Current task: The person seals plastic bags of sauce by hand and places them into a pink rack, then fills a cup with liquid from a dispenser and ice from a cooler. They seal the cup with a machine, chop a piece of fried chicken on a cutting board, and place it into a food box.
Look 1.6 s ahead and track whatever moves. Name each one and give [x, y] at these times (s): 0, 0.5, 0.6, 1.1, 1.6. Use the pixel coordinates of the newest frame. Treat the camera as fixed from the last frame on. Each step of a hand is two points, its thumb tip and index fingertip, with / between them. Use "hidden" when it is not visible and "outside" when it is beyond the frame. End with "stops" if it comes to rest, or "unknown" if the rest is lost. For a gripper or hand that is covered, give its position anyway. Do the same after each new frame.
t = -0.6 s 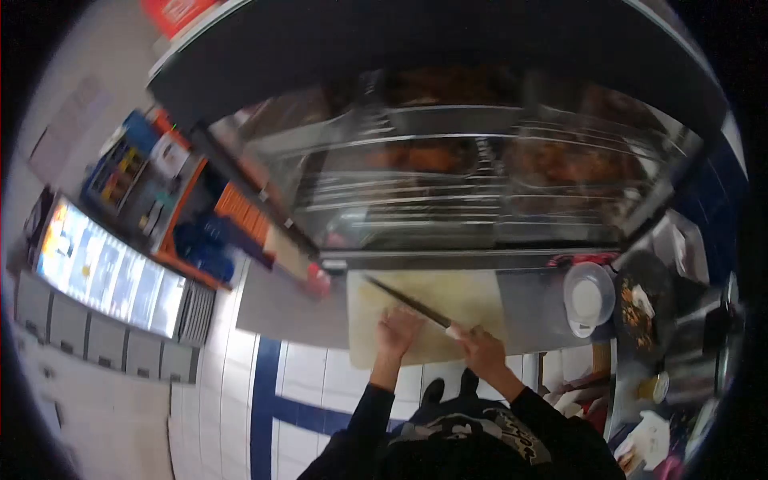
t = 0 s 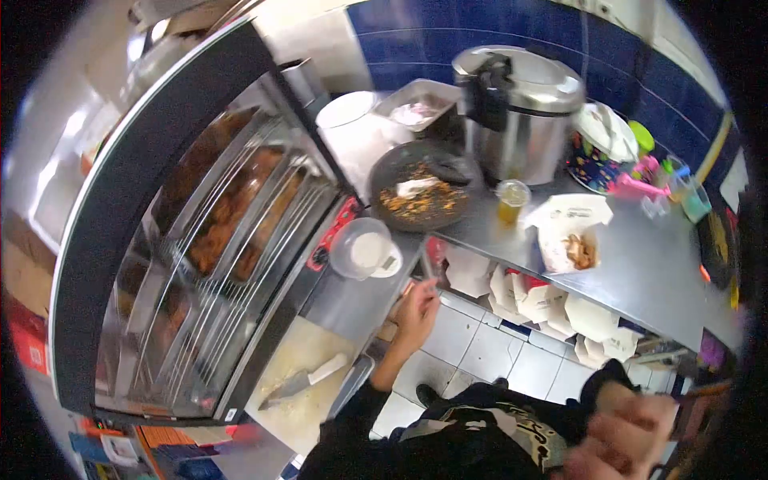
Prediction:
white paper food box with chicken and rice: [569, 236] [571, 236] [567, 236] [696, 291] [731, 310]
sealed plastic cup of yellow drink: [511, 202] [512, 190] [501, 188] [628, 262] [725, 296]
left hand: [434, 296]/[431, 281] [515, 192]/[509, 174] [506, 193]/[498, 173] [633, 265]/[628, 241] [725, 306]/[726, 284]
right hand: [543, 477]/[551, 477] [597, 246]/[597, 250] [596, 250]/[593, 252] [705, 306]/[703, 307] unknown

